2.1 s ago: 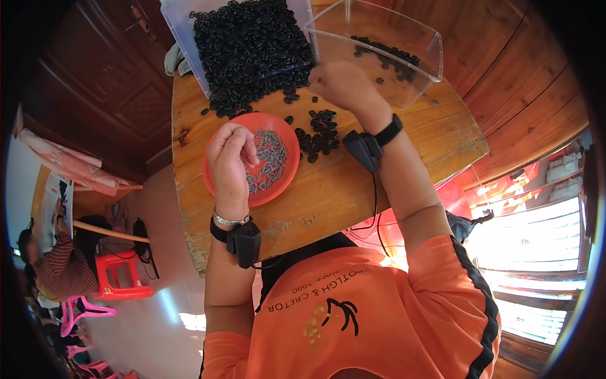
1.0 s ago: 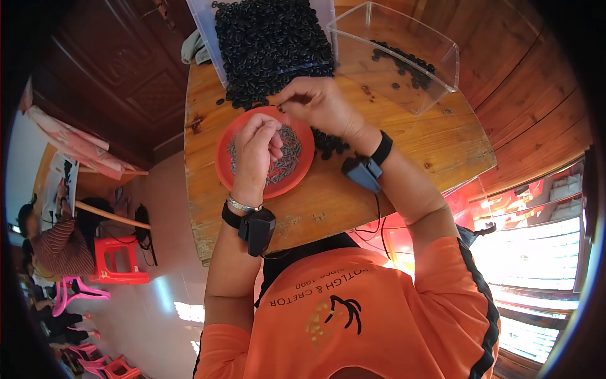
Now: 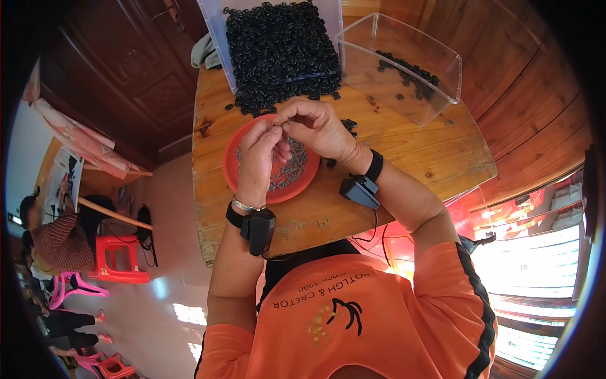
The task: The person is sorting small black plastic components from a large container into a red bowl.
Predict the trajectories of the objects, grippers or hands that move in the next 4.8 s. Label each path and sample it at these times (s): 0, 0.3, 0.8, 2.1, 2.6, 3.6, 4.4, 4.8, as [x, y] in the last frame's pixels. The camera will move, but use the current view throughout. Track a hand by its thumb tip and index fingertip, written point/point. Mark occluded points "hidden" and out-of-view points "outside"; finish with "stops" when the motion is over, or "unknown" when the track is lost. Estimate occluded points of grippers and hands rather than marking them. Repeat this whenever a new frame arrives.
small black plastic buckle piece: [286, 122] [285, 124] [265, 123] [261, 123] [260, 123] [259, 123] [264, 122] [269, 123]
left hand: [273, 127]/[282, 131] [281, 130]/[290, 138] [267, 126]/[273, 137] [263, 126]/[269, 135] [262, 126]/[269, 135] [261, 126]/[267, 133] [265, 125]/[272, 132] [272, 127]/[278, 131]
right hand: [285, 129]/[276, 125] [290, 126]/[280, 121] [299, 159]/[296, 150] [283, 175]/[279, 170] [284, 152]/[280, 146] [279, 168]/[279, 164] [281, 122]/[279, 125] [281, 111]/[277, 117]

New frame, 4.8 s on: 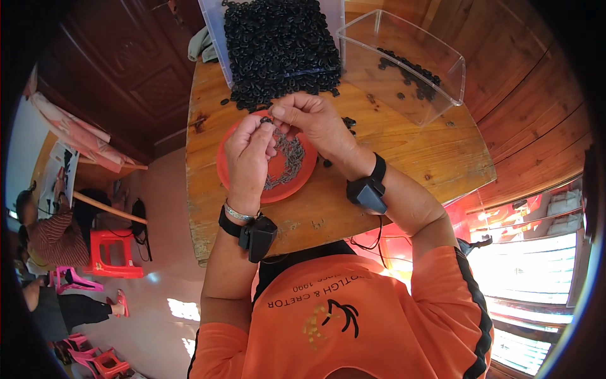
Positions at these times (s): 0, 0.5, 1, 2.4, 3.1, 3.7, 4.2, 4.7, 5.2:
small black plastic buckle piece: hidden hidden hidden hidden hidden [310, 102] [308, 116] [286, 112] [281, 127]
left hand: [268, 124]/[274, 128] [263, 123]/[271, 129] [267, 127]/[268, 135] [271, 129]/[274, 139] [276, 131]/[275, 140] [267, 129]/[270, 134] [267, 128]/[272, 134] [255, 122]/[266, 123] [267, 129]/[273, 131]
right hand: [278, 107]/[274, 114] [275, 111]/[271, 118] [277, 121]/[279, 121] [279, 125]/[284, 121] [287, 124]/[288, 119] [327, 106]/[330, 102] [314, 122]/[314, 114] [291, 120]/[284, 108] [287, 132]/[280, 123]

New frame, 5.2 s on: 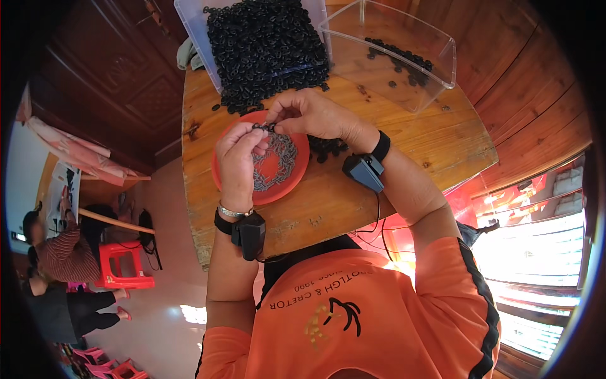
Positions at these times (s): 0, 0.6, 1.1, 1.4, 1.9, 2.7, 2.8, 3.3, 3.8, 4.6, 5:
small black plastic buckle piece: [258, 127] [289, 139] [269, 130] [261, 127] [258, 127] [261, 127] [263, 128] [267, 127] [257, 126] stops
small black plastic buckle piece: [271, 127] [281, 95] [277, 105] [272, 111] [267, 114] [264, 122] [266, 124] [269, 122] [260, 122] [261, 126] [261, 114]
left hand: [257, 131]/[263, 132] [288, 144]/[292, 142] [268, 134]/[278, 135] [259, 132]/[268, 131] [256, 129]/[264, 130] [260, 130]/[268, 134] [264, 131]/[270, 138] [269, 134]/[269, 144] [257, 129]/[264, 134] [257, 134]/[263, 138] [259, 134]/[262, 138]
right hand: [277, 132]/[270, 123] [287, 101]/[281, 87] [285, 106]/[279, 96] [280, 111]/[274, 102] [274, 116]/[268, 108] [271, 125]/[264, 118] [273, 127]/[266, 121] [277, 124]/[269, 118] [268, 138]/[256, 121] [270, 132]/[257, 120] [269, 116]/[264, 109]

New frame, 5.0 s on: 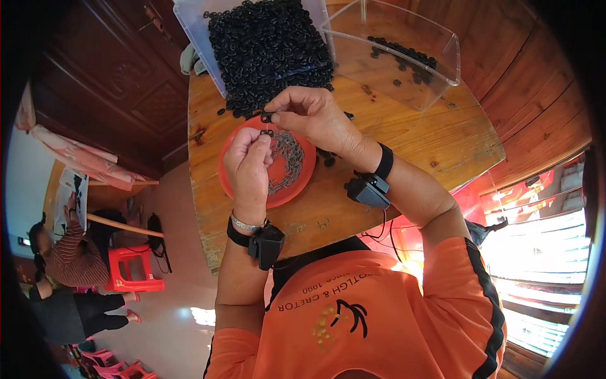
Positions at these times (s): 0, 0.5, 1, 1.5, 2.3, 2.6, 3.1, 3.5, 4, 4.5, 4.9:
small black plastic buckle piece: [266, 117] [265, 119] [262, 126] [261, 128] [264, 128] [264, 127] [265, 128] [264, 129] [262, 129] [261, 128] [265, 132]
left hand: [265, 137]/[268, 141] [265, 137]/[267, 140] [258, 135]/[264, 140] [260, 136]/[264, 140] [260, 137]/[266, 143] [260, 135]/[270, 139] [260, 133]/[264, 130] [262, 138]/[256, 124] [267, 143]/[257, 125] [261, 141]/[256, 126] [255, 133]/[262, 136]
right hand: [274, 120]/[269, 113] [272, 121]/[267, 114] [270, 129]/[263, 122] [270, 130]/[264, 125] [269, 144]/[267, 127] [272, 142]/[263, 125] [275, 139]/[261, 124] [274, 139]/[264, 126] [273, 135]/[261, 123] [270, 136]/[258, 124] [272, 140]/[263, 132]

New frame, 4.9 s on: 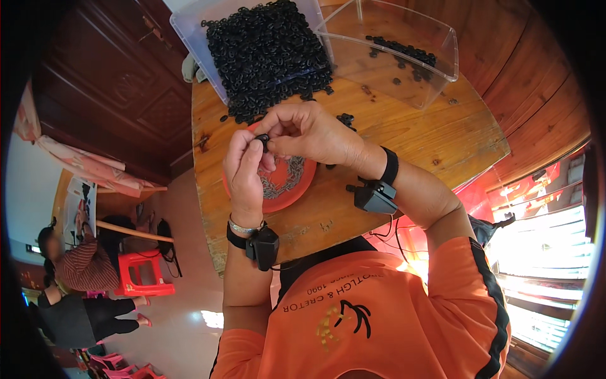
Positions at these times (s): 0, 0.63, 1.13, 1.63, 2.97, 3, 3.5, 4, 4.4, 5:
left hand: [253, 140]/[261, 142] [248, 142]/[259, 141] [253, 140]/[262, 144] [265, 143]/[264, 133] [255, 145]/[264, 145] [255, 145]/[264, 146] [258, 141]/[265, 146] [258, 139]/[265, 147] [261, 141]/[266, 152] [266, 147]/[267, 147]
right hand: [270, 146]/[261, 138] [271, 145]/[254, 134] [274, 144]/[264, 133] [273, 134]/[261, 126] [272, 150]/[257, 136] [272, 151]/[257, 137] [272, 152]/[253, 121] [272, 154]/[260, 135] [276, 154]/[267, 139] [275, 148]/[265, 137]

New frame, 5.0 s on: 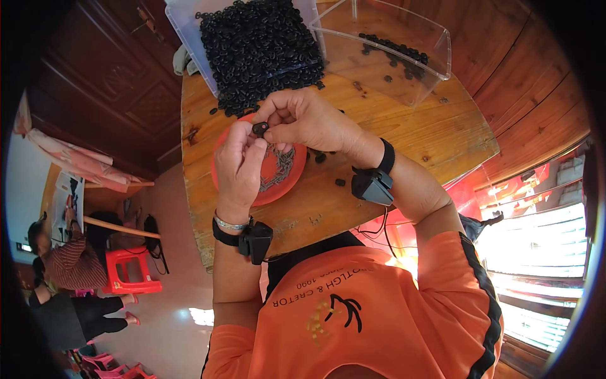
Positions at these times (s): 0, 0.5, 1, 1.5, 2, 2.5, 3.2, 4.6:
small black plastic buckle piece: [259, 130] [259, 128] [246, 138] [249, 141] [249, 127] [255, 132] [262, 134] outside
small black plastic buckle piece: [261, 127] [261, 125] [248, 136] [251, 140] [250, 126] [257, 132] [264, 134] outside
left hand: [257, 137]/[258, 138] [263, 136]/[257, 129] [248, 144]/[247, 136] [250, 147]/[254, 142] [247, 132]/[254, 129] [247, 136]/[255, 142] [259, 134]/[262, 144] [272, 127]/[274, 140]
right hand: [266, 139]/[257, 127] [269, 130]/[255, 122] [257, 142]/[241, 134] [258, 143]/[244, 139] [262, 127]/[244, 118] [262, 142]/[249, 126] [272, 140]/[260, 126] outside

